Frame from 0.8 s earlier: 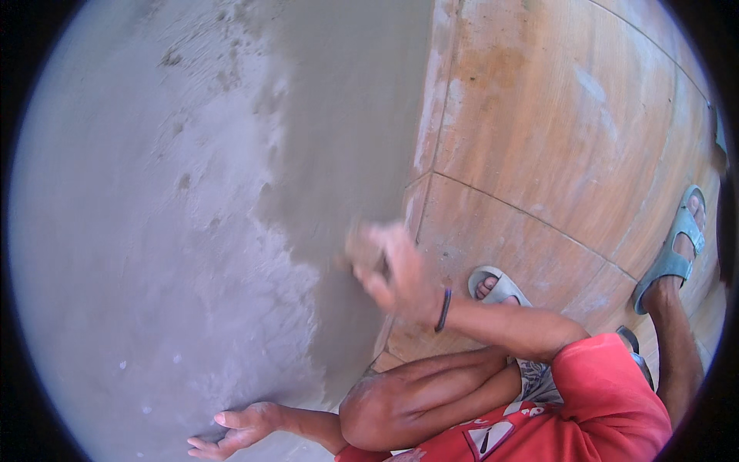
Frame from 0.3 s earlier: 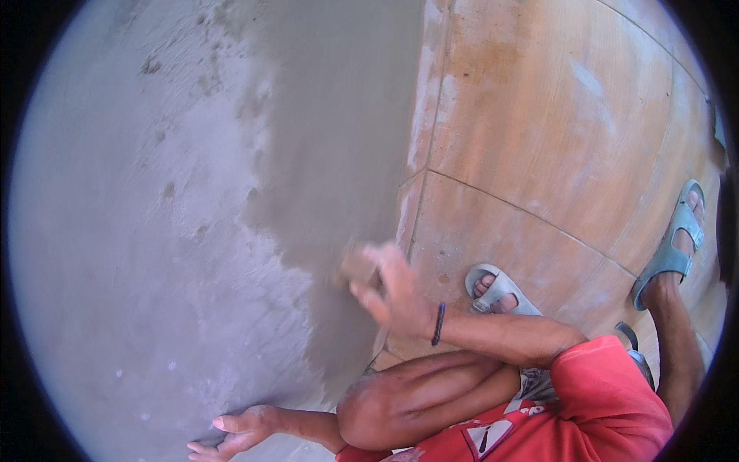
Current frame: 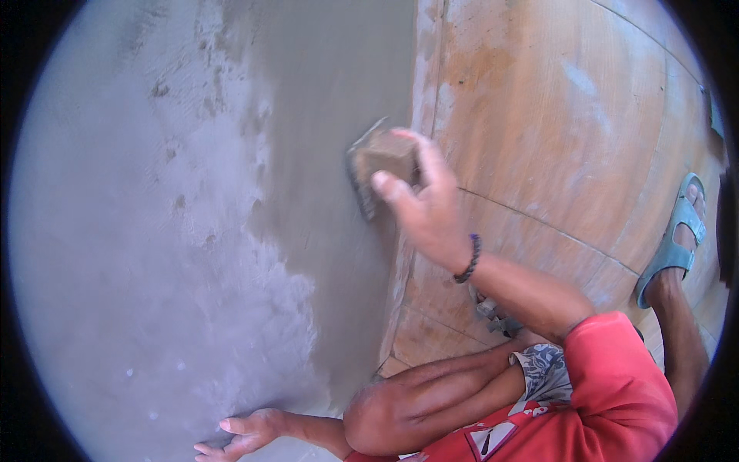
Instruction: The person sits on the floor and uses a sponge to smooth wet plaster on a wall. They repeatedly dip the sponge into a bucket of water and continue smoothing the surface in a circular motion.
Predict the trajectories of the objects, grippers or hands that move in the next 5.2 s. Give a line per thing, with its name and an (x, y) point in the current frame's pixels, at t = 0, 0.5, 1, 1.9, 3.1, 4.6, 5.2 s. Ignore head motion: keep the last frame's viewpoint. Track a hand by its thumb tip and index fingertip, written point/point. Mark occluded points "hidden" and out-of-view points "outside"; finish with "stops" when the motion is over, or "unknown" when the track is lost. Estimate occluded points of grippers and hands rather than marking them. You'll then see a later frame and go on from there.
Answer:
brown plastering sponge block: (383, 162) (371, 138) (363, 172) (407, 76) (279, 132) outside (377, 230)
left hand: (215, 421)/(191, 444) (219, 422)/(195, 444) (224, 416)/(199, 439) (224, 414)/(197, 438) (232, 418)/(205, 441) (230, 417)/(199, 440) (231, 423)/(203, 445)
right hand: (372, 199)/(385, 155) (367, 157)/(377, 115) (357, 202)/(366, 147) (390, 90)/(404, 45) (294, 163)/(279, 98) outside (388, 239)/(387, 190)

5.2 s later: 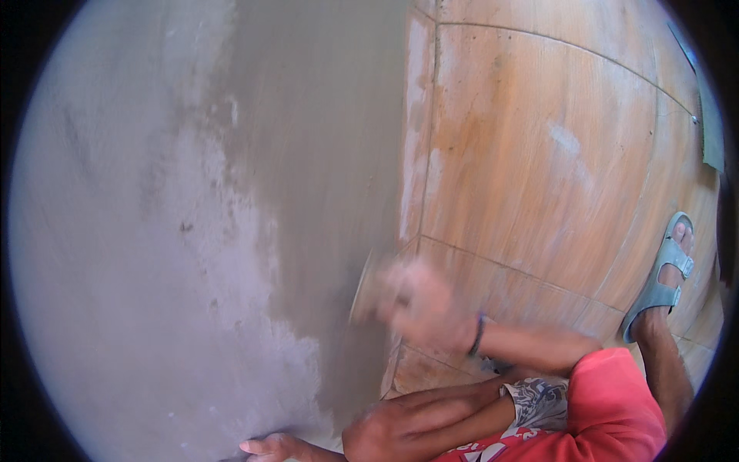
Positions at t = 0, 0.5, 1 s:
brown plastering sponge block: (376, 289) (373, 284) (397, 240)
right hand: (386, 296)/(386, 253) (370, 309)/(372, 269) (392, 257)/(402, 222)

